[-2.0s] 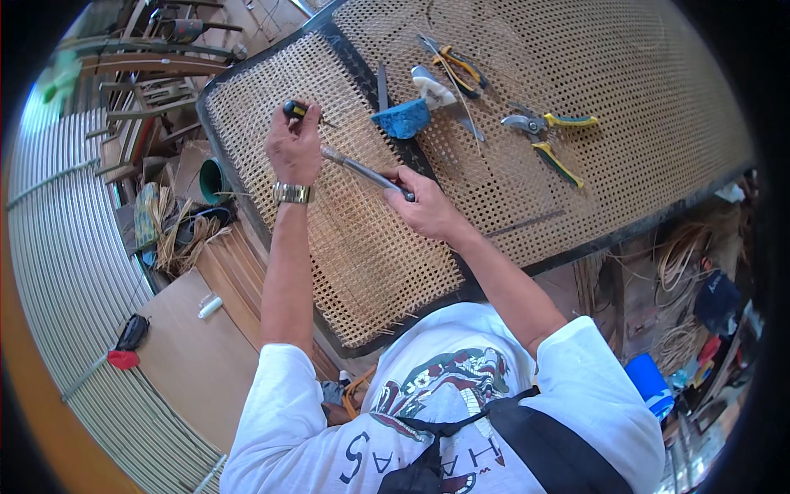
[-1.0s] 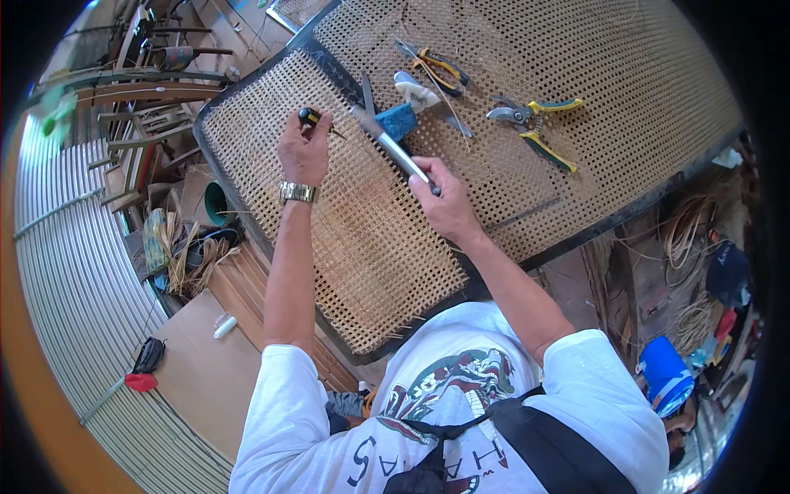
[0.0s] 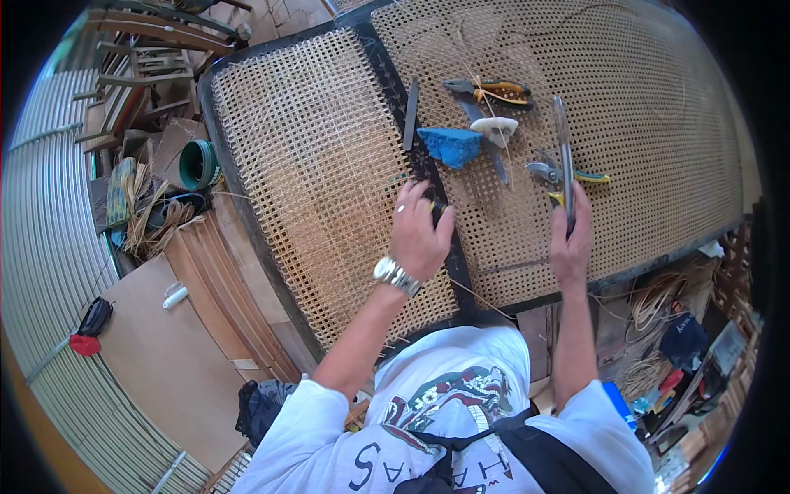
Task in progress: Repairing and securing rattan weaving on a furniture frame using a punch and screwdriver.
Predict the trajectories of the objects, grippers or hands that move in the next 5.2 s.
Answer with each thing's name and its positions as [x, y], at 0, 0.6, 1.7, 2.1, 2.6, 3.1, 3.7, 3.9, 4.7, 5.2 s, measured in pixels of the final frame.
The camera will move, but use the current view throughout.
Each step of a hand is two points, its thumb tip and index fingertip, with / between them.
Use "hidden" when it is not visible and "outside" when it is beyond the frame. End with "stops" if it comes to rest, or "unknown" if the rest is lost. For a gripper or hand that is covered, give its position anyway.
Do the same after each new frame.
metal-handled hammer: [565, 167] [577, 129] stops
black and yellow screwdriver: [437, 212] [474, 210] stops
blue wedge-shaped sponge: [449, 146] [437, 140] [265, 174] [275, 268] [226, 157] [393, 269] [398, 329] [384, 291] [384, 217] [384, 217]
yellow and green pruning shears: [558, 180] [558, 180] [558, 180] [558, 180] [558, 180] [558, 180] [558, 180] [558, 180] [558, 180] [560, 162]
left hand: [450, 211]/[432, 203] [426, 243]/[401, 224] [280, 292]/[272, 277] [221, 232]/[236, 206] [247, 183]/[247, 182] [248, 181]/[222, 183] [421, 359]/[404, 343] [401, 358]/[383, 349] [454, 283]/[458, 269] [427, 286]/[427, 277]
right hand: [559, 210]/[576, 184] [449, 156]/[445, 128] [292, 162]/[287, 169] [302, 251]/[289, 252] [245, 140]/[246, 126] [412, 266]/[407, 264] [401, 322]/[402, 310] [375, 284]/[381, 266] [543, 170]/[546, 138] [557, 161]/[564, 138]

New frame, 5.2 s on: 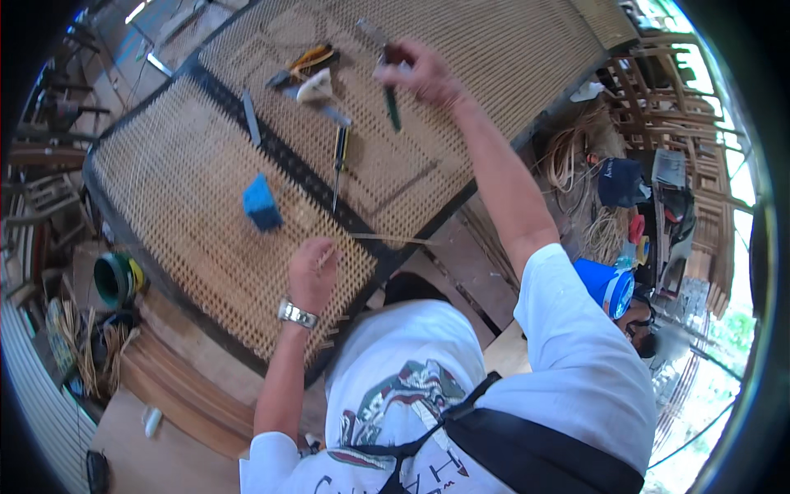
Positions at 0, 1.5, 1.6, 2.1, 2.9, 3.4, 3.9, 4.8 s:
yellow and green pruning shears: [393, 77] [401, 286] [403, 285] [384, 261] [380, 251] [386, 277] [427, 167] [427, 175]
long thin rattan strand: [393, 238] [427, 239] [430, 240] [434, 246] [438, 241] [424, 205] [380, 166] [408, 209]
left hand: [337, 250]/[333, 241] [391, 227]/[390, 221] [393, 225]/[398, 218] [399, 238]/[402, 232] [402, 234]/[403, 229] [398, 217]/[396, 211] [337, 206]/[328, 222] [339, 228]/[343, 217]
right hand: [388, 74]/[388, 58] [393, 303]/[395, 283] [394, 302]/[395, 284] [372, 274]/[379, 265] [366, 267]/[383, 243] [381, 294]/[384, 265] [403, 193]/[421, 168] [359, 232]/[360, 220]

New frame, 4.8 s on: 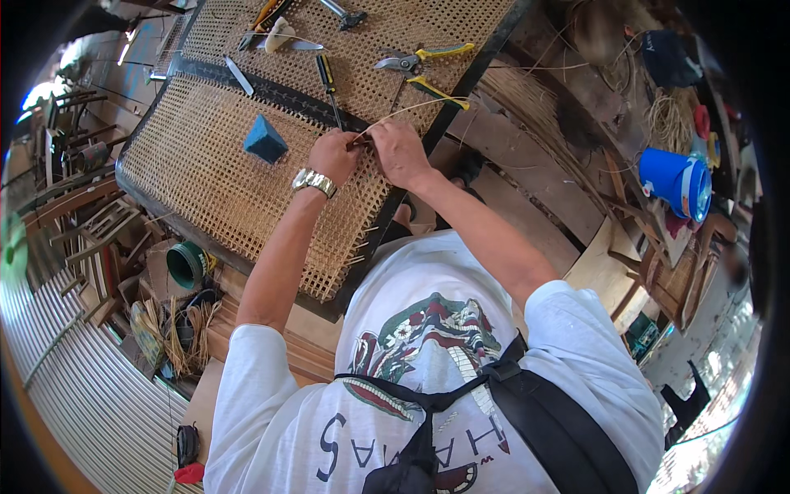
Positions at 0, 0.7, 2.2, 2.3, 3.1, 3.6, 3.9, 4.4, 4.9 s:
black and yellow screwdriver: [330, 86] [330, 86] [330, 86] [330, 86] [330, 86] [330, 86] [330, 86] [325, 103] [418, 140]
long thin rattan strand: [413, 106] [413, 108] [396, 103] [397, 108] [402, 97] [401, 106] [410, 96] [396, 105] [380, 102]
left hand: [356, 147]/[358, 137] [360, 147]/[360, 138] [346, 143]/[343, 142] [351, 145]/[346, 143] [358, 143]/[353, 141] [362, 145]/[356, 142] [366, 145]/[361, 143] [359, 146]/[350, 140] [353, 147]/[344, 145]
right hand: [376, 146]/[373, 133] [373, 154]/[368, 147] [434, 152]/[437, 135] [440, 153]/[444, 136] [433, 157]/[439, 140] [424, 160]/[430, 141] [409, 145]/[408, 127] [332, 89]/[321, 84] [424, 140]/[414, 130]

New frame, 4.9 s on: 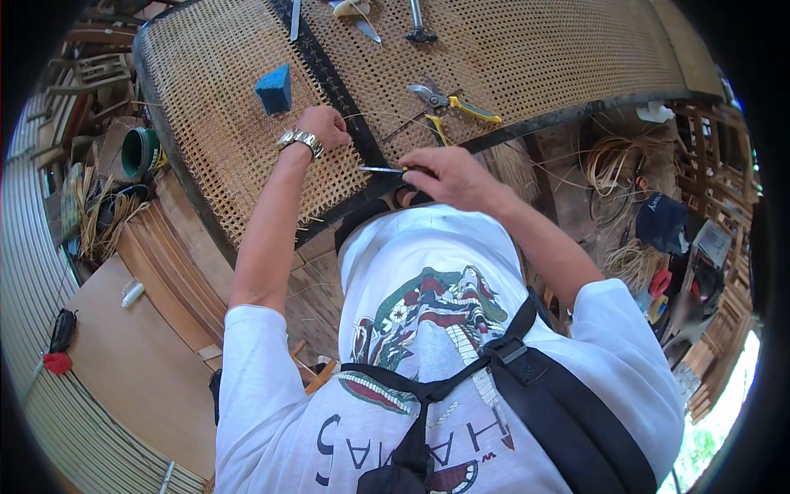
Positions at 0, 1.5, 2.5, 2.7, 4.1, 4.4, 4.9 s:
black and yellow screwdriver: [402, 170] [382, 153] [416, 79] [402, 63] [384, 63] stops
long thin rattan strand: [393, 115] [399, 102] [412, 112] [408, 138] [404, 215] [404, 213] [439, 186]
left hand: [345, 139]/[338, 132] [361, 129]/[354, 126] [369, 133]/[358, 125] [350, 152]/[347, 158] [279, 124]/[281, 125] [295, 132]/[302, 137] [311, 137]/[313, 140]
right hand: [408, 174]/[405, 160] [385, 155]/[391, 150] [425, 84]/[426, 75] [401, 69]/[409, 55] [482, 277]/[482, 279] [490, 284]/[496, 289] [553, 241]/[554, 244]

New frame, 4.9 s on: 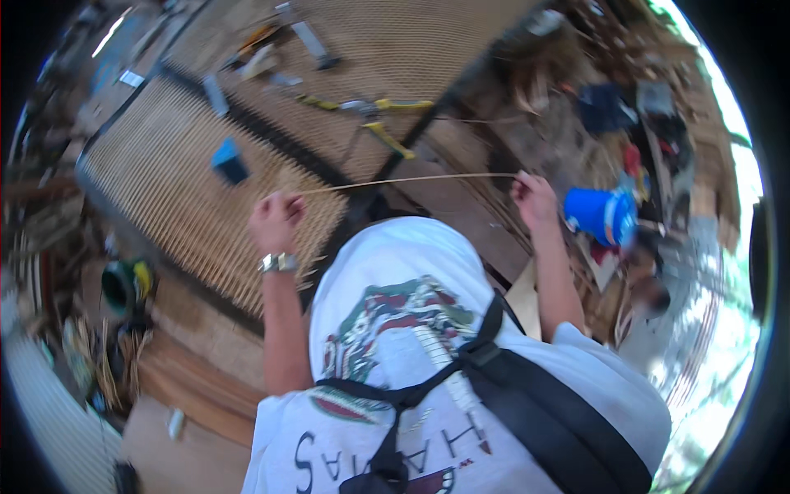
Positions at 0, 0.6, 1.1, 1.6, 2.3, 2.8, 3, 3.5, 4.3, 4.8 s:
blue wedge-shaped sponge: [230, 162] [230, 162] [230, 162] [230, 162] [226, 132] [265, 123] stops
flat metal blade: [215, 95] [215, 95] [215, 95] [215, 95] [215, 95] [215, 84] [219, 77] [302, 250] [124, 219] [118, 231]
long thin rattan strand: [407, 179] [448, 170] [473, 196] [482, 176] [469, 195] [462, 233] [459, 228] [384, 218] [230, 204] [219, 202]
left hand: [278, 192]/[281, 194] [289, 185]/[288, 190] [365, 177]/[351, 167] [383, 174]/[381, 172] [239, 138]/[213, 140] [220, 92]/[211, 100] [191, 97]/[191, 101] [299, 256]/[309, 264] [144, 215]/[137, 227] [134, 218]/[129, 232]
right hand: [523, 174]/[526, 176] [561, 167]/[561, 172] [542, 137]/[541, 135] [396, 173]/[387, 161] [480, 212]/[477, 211] [479, 251]/[478, 251] [470, 235]/[470, 235] [351, 145]/[349, 144] [327, 190]/[330, 190] [313, 186]/[322, 185]

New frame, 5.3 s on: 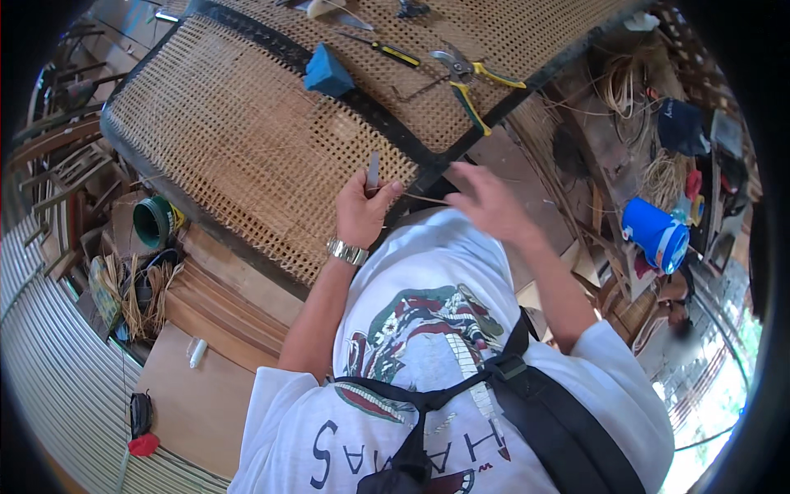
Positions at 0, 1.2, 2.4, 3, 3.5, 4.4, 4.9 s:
flat metal blade: [373, 172] hidden [358, 185] hidden hidden hidden [364, 155]
long thin rattan strand: [426, 199] [385, 135] [386, 139] [371, 144] [346, 140] [370, 139] [375, 124]
left hand: [391, 183]/[377, 190] [365, 146]/[357, 149] [369, 152]/[365, 170] [372, 150]/[363, 161] [334, 148]/[325, 156] [359, 153]/[349, 157] [361, 163]/[347, 162]
right hand: [457, 196]/[463, 169] [402, 129]/[401, 130] [403, 130]/[400, 131] [385, 138]/[386, 138] [360, 138]/[357, 140] [380, 140]/[382, 139] [391, 128]/[390, 125]

